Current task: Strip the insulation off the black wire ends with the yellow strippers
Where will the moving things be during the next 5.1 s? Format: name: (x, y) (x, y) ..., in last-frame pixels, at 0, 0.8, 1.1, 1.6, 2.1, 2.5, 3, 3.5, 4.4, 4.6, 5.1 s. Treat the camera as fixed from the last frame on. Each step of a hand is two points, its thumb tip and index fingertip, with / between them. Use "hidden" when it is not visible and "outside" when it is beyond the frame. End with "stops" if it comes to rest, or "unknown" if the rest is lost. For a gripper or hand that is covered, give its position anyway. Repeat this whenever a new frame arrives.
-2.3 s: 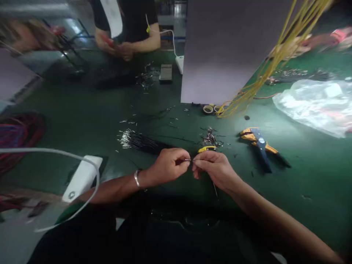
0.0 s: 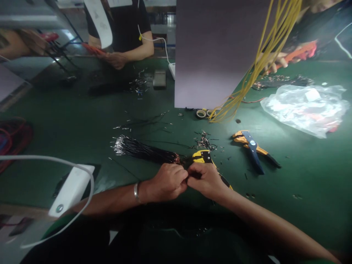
yellow and black wire strippers: (208, 161) (208, 161) (208, 161) (208, 161) (208, 161) (208, 161) (208, 161) (209, 167) (207, 170) (205, 168) (202, 169)
thin black wire: (187, 174) (187, 173) (188, 174) (186, 173) (185, 170) (186, 173) (183, 163) (181, 158) stops
left hand: (183, 179)/(182, 183) (184, 177)/(183, 181) (186, 180)/(184, 184) (182, 174)/(183, 179) (182, 173)/(184, 174) (183, 175)/(185, 179) (183, 162)/(182, 163) (181, 158)/(180, 159) stops
right hand: (191, 178)/(193, 183) (192, 178)/(189, 179) (192, 176)/(190, 177) (190, 177)/(188, 177) (187, 175)/(189, 181) (189, 174)/(191, 178) (208, 168)/(216, 172) (215, 178)/(217, 176) (206, 179)/(204, 178) (204, 177)/(198, 176) (201, 184)/(194, 175)

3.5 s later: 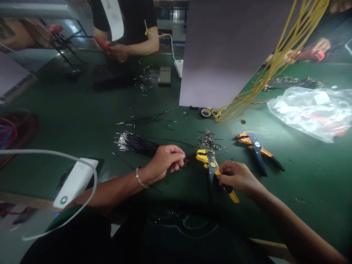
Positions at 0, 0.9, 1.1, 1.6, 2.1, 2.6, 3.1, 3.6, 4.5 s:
yellow and black wire strippers: (213, 166) (212, 169) (210, 167) (206, 168) (203, 166) (203, 166) (202, 166) (201, 166) (203, 169)
right hand: (218, 177)/(220, 176) (209, 178)/(208, 177) (207, 176)/(202, 174) (205, 183)/(197, 174) (204, 185)/(196, 176) (202, 184)/(197, 178) (198, 183)/(197, 178) (197, 182)/(198, 178) (198, 182)/(200, 180)

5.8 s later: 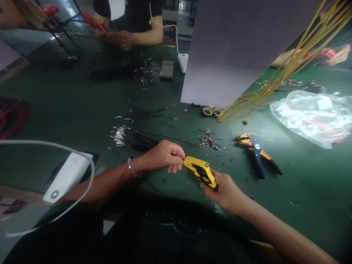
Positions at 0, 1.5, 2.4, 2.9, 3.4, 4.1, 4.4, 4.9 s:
yellow and black wire strippers: (205, 175) (206, 172) (209, 168) (207, 171) (207, 168) (212, 168) stops
left hand: (181, 162)/(184, 163) (179, 162)/(184, 162) (183, 161)/(185, 163) (183, 162)/(185, 161) (184, 159)/(184, 159) (182, 158)/(183, 159) (181, 155)/(183, 158) (181, 154)/(183, 156)
right hand: (202, 183)/(202, 184) (203, 188)/(203, 187) (204, 190)/(204, 189) (204, 182)/(205, 183) (202, 180)/(203, 182) (204, 182)/(203, 182) (202, 177)/(202, 179) (207, 173)/(207, 179)

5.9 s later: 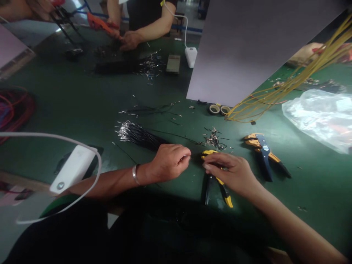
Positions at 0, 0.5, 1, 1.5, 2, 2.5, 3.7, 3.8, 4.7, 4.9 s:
yellow and black wire strippers: (215, 169) (215, 169) (215, 169) (215, 169) (215, 169) (215, 169) (216, 168) (217, 168) (219, 152) (211, 154)
right hand: (206, 165)/(204, 161) (197, 161)/(195, 162) (198, 158)/(197, 160) (196, 160)/(194, 160) (196, 160)/(195, 159) (198, 160)/(196, 158) (222, 184)/(227, 187) (223, 184)/(227, 185) (216, 165)/(216, 168) (210, 168)/(208, 166)

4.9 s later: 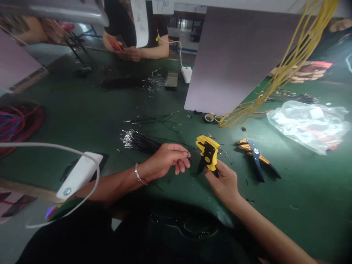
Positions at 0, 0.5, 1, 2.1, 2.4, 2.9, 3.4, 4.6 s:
yellow and black wire strippers: (208, 157) (205, 154) (204, 145) (201, 152) (203, 152) (203, 153) (203, 155) (203, 158)
left hand: (190, 154)/(189, 157) (187, 152)/(186, 157) (192, 159)/(189, 164) (190, 153)/(187, 149) (193, 153)/(189, 149) (196, 154)/(193, 152) (196, 156)/(194, 155) (197, 158)/(194, 155)
right hand: (207, 170)/(205, 168) (199, 167)/(196, 160) (192, 158)/(194, 153) (195, 166)/(193, 162) (197, 167)/(194, 163) (198, 167)/(195, 163) (199, 169)/(197, 169) (201, 169)/(203, 173)

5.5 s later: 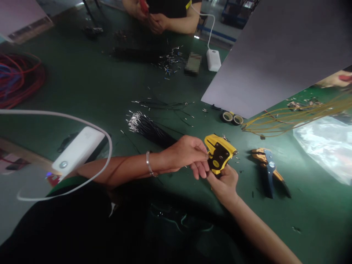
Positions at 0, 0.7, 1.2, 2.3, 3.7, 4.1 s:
yellow and black wire strippers: (217, 161) (215, 160) (214, 159) (222, 150) (212, 160) (212, 160)
thin black wire: (208, 155) (208, 154) (208, 154) (202, 142) (208, 160) (209, 158)
left hand: (210, 159)/(209, 155) (210, 159)/(209, 156) (211, 157)/(209, 156) (202, 144)/(206, 143) (210, 163)/(215, 153) (210, 161)/(214, 151)
right hand: (206, 168)/(210, 173) (207, 169)/(208, 172) (208, 168)/(208, 172) (217, 156)/(221, 154) (211, 162)/(210, 165) (216, 161)/(214, 159)

